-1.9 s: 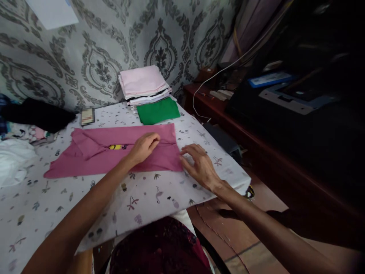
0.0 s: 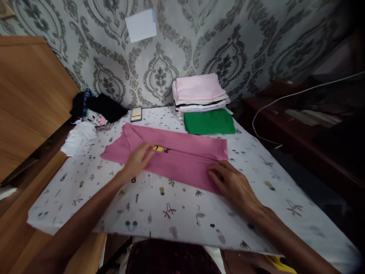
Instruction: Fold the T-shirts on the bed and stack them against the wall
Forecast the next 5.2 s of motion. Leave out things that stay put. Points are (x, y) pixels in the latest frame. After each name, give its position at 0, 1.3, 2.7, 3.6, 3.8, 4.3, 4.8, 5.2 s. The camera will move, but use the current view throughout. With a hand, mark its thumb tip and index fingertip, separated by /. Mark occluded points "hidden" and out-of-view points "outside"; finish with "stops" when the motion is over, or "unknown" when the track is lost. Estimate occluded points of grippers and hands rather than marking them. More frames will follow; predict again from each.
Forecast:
left hand: (153, 152)/(155, 148) (123, 131)/(123, 131) (138, 125)/(138, 124) (147, 139)/(145, 130) (146, 141)/(145, 132) (124, 149)/(125, 141) (163, 144)/(164, 140) (226, 143)/(226, 139)
right hand: (210, 171)/(206, 171) (150, 141)/(148, 140) (150, 142)/(148, 140) (150, 142)/(149, 140) (150, 142)/(149, 141) (177, 162)/(175, 152) (235, 177)/(233, 173) (228, 182)/(232, 186)

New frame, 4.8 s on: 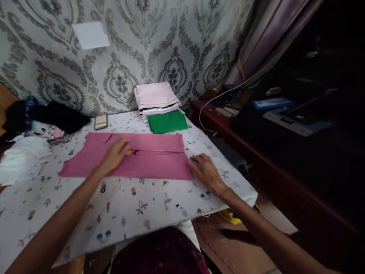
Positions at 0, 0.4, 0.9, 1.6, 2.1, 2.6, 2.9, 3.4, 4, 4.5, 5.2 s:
pink T-shirt with yellow print: (130, 157) (127, 156) (126, 155) (121, 154) (120, 155) (121, 156) (119, 156) (119, 155) (124, 155) (128, 165) (122, 166)
left hand: (129, 147)/(131, 143) (181, 137)/(182, 134) (170, 131)/(173, 131) (134, 132)/(136, 132) (130, 137)/(135, 134) (129, 136)/(133, 132) (137, 147)/(137, 138) (148, 173)/(145, 169) (144, 176)/(154, 170) (145, 185)/(152, 182) (87, 173)/(86, 172)
right hand: (189, 162)/(189, 160) (185, 167)/(189, 170) (178, 161)/(182, 163) (127, 167)/(125, 169) (123, 167)/(123, 169) (119, 167)/(120, 167) (139, 148)/(139, 141) (148, 139)/(152, 135) (155, 134)/(155, 130) (166, 135)/(167, 130) (109, 139)/(107, 137)

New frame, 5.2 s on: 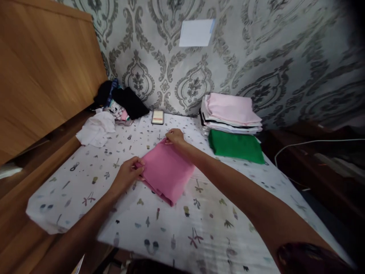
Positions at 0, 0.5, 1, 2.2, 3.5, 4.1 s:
pink T-shirt with yellow print: (167, 170) (171, 170) (166, 169) (198, 201) (199, 202) (220, 208)
left hand: (148, 168)/(144, 165) (163, 169)/(164, 159) (164, 196)/(173, 182) (201, 255)/(186, 242) (196, 159)/(186, 156) (207, 179)/(197, 171)
right hand: (165, 138)/(165, 135) (169, 143)/(164, 139) (163, 140)/(161, 134) (231, 199)/(222, 185) (231, 223)/(226, 211) (266, 220)/(251, 202)

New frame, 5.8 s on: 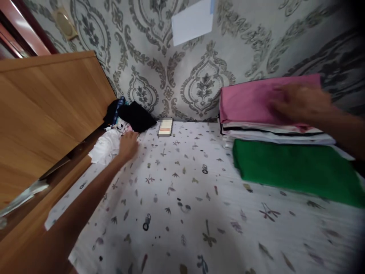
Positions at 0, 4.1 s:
white T-shirt with small black logo: (107, 147) (162, 206)
left hand: (137, 142)/(141, 135) (82, 222)/(85, 208)

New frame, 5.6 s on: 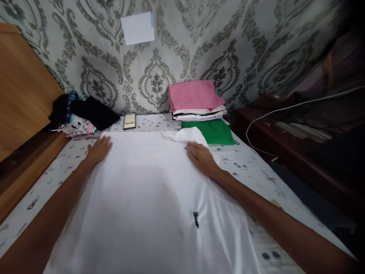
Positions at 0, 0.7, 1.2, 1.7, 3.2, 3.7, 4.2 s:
white T-shirt with small black logo: (145, 198) (145, 195) (143, 192) (140, 212) (156, 212) (153, 218) (150, 221)
left hand: (111, 143)/(110, 138) (111, 135)/(114, 134) (108, 131)/(109, 132) (91, 157)/(92, 158) (91, 151)/(89, 143) (72, 187)/(70, 182) (74, 186)/(70, 185)
right hand: (189, 153)/(184, 150) (192, 124)/(189, 128) (196, 119)/(198, 119) (216, 171)/(222, 180) (200, 159)/(194, 149) (209, 175)/(201, 166) (213, 189)/(204, 183)

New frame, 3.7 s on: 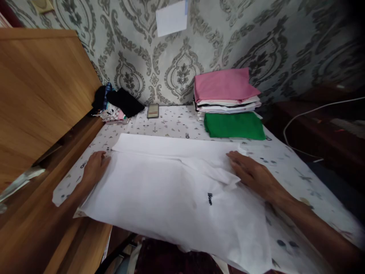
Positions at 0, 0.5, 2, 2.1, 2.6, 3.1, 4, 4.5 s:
white T-shirt with small black logo: (171, 190) (169, 191) (162, 190) (159, 187) (160, 189) (162, 188) (164, 188) (161, 190)
left hand: (110, 157)/(107, 154) (112, 156)/(108, 155) (231, 175)/(225, 167) (221, 183)/(217, 167) (188, 161)/(197, 160) (189, 190)/(193, 185) (187, 165)/(187, 164) (174, 179)/(182, 182)
right hand: (230, 163)/(222, 155) (232, 175)/(223, 170) (231, 179)/(227, 180) (232, 178)/(231, 181) (236, 174)/(236, 179) (232, 190)/(225, 184) (235, 177)/(238, 185) (239, 206)/(233, 203)

